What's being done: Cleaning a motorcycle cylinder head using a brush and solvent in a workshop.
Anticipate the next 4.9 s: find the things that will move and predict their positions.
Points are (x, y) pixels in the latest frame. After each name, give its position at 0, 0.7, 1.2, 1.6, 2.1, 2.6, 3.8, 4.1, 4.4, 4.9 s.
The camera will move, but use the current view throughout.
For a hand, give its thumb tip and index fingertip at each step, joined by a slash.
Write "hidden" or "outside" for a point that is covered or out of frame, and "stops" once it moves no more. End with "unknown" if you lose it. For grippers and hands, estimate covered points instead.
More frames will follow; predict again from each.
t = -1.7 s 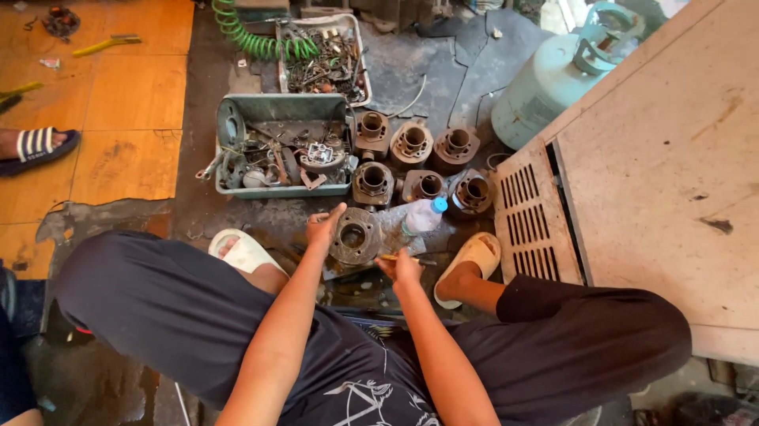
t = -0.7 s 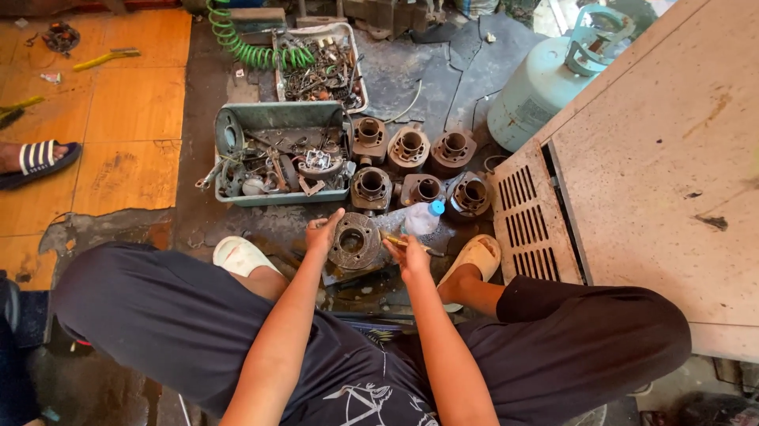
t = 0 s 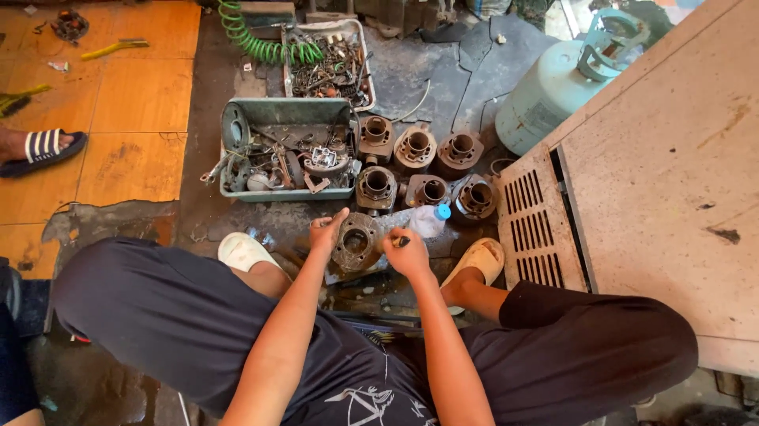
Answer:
small yellow-handled cleaning brush: (394, 240) (391, 231) (367, 221) (362, 232) (358, 235) (371, 228) (389, 232) (387, 230) (354, 245) (367, 225)
left hand: (347, 209)/(333, 220) (347, 206)/(332, 217) (331, 211)/(329, 218) (327, 216)/(329, 216) (329, 216)/(329, 215) (330, 216)/(331, 219) (328, 207)/(330, 219) (330, 207)/(331, 219) (324, 205)/(332, 216) (304, 210)/(323, 215)
right hand: (388, 235)/(386, 238) (383, 226)/(381, 229) (356, 212)/(354, 215) (350, 220)/(349, 225) (345, 237)/(344, 239) (361, 223)/(365, 223) (377, 231)/(379, 233) (380, 227)/(384, 228) (351, 265)/(357, 250) (358, 217)/(360, 219)

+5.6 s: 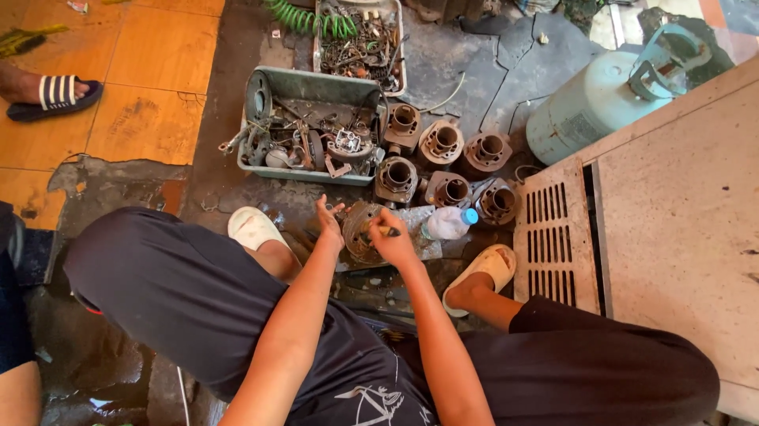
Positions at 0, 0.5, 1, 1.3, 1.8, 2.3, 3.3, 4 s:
small yellow-handled cleaning brush: (383, 230) (382, 229) (380, 232) (391, 225) (348, 182) (332, 194) (337, 200) (388, 243)
left hand: (320, 193)/(327, 198) (322, 193)/(337, 200) (340, 195)/(345, 204) (346, 201)/(343, 214) (319, 211)/(337, 221) (302, 212)/(323, 220) (309, 216)/(332, 224) (356, 195)/(343, 206)
right hand: (376, 220)/(375, 225) (378, 215)/(373, 222) (367, 228)/(366, 231) (387, 216)/(389, 216) (348, 189)/(357, 190) (332, 199)/(341, 200) (333, 207)/(340, 202) (376, 243)/(387, 245)

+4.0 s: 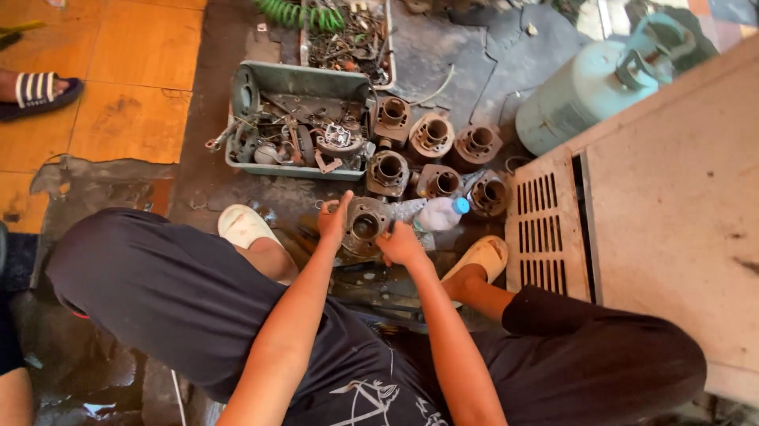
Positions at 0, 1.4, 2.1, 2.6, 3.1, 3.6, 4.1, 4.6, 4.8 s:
small yellow-handled cleaning brush: (385, 240) (409, 249) (419, 259) (414, 255) (416, 252) (424, 241) (420, 240) (410, 240) (403, 241)
right hand: (374, 240)/(385, 243) (414, 242)/(408, 246) (420, 252)/(415, 255) (410, 250)/(404, 254) (418, 245)/(415, 246) (422, 231)/(420, 231) (423, 234)/(423, 234) (411, 229)/(405, 229) (402, 227)/(397, 233)

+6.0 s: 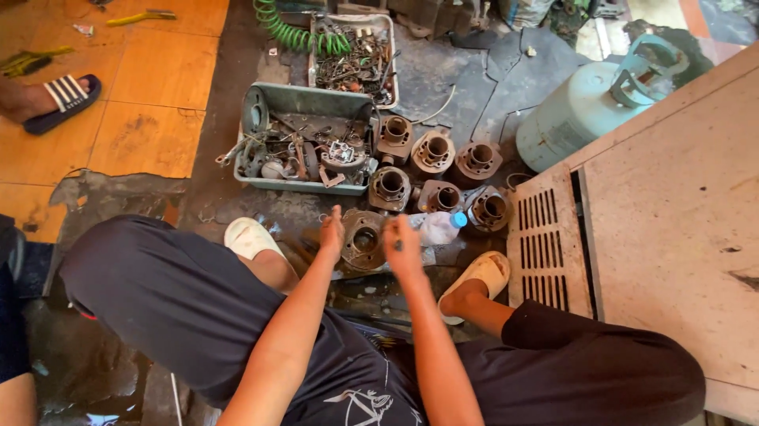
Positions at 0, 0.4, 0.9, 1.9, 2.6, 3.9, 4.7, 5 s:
small yellow-handled cleaning brush: (396, 239) (378, 241) (376, 241) (371, 243) (389, 236) (387, 251) stops
left hand: (337, 206)/(341, 219) (330, 214)/(344, 210) (332, 219)/(347, 213) (336, 222)/(348, 221) (340, 215)/(347, 220) stops
right hand: (386, 230)/(387, 228) (369, 229)/(366, 230) (364, 237)/(362, 237) (365, 234)/(366, 232) (377, 227)/(374, 231) (377, 256)/(380, 257) (380, 258)/(387, 258) (378, 252)/(381, 251)

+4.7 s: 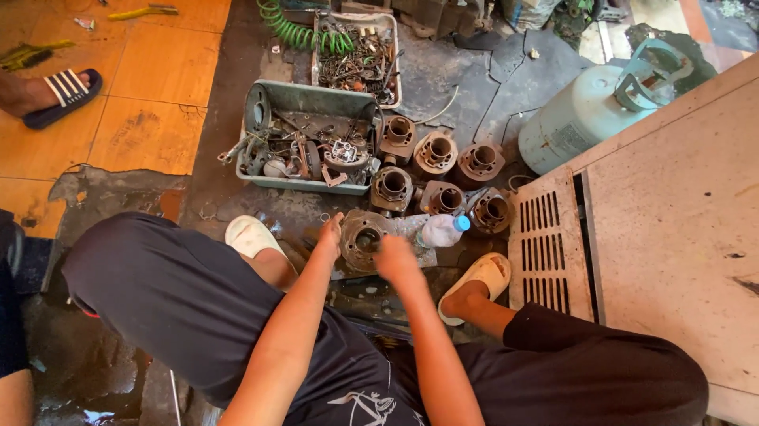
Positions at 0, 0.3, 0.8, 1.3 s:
small yellow-handled cleaning brush: (379, 246) (382, 245) (378, 232) (391, 228)
right hand: (378, 253)/(385, 253) (376, 248)/(378, 247) (365, 233)/(365, 236) (373, 220)/(374, 224)

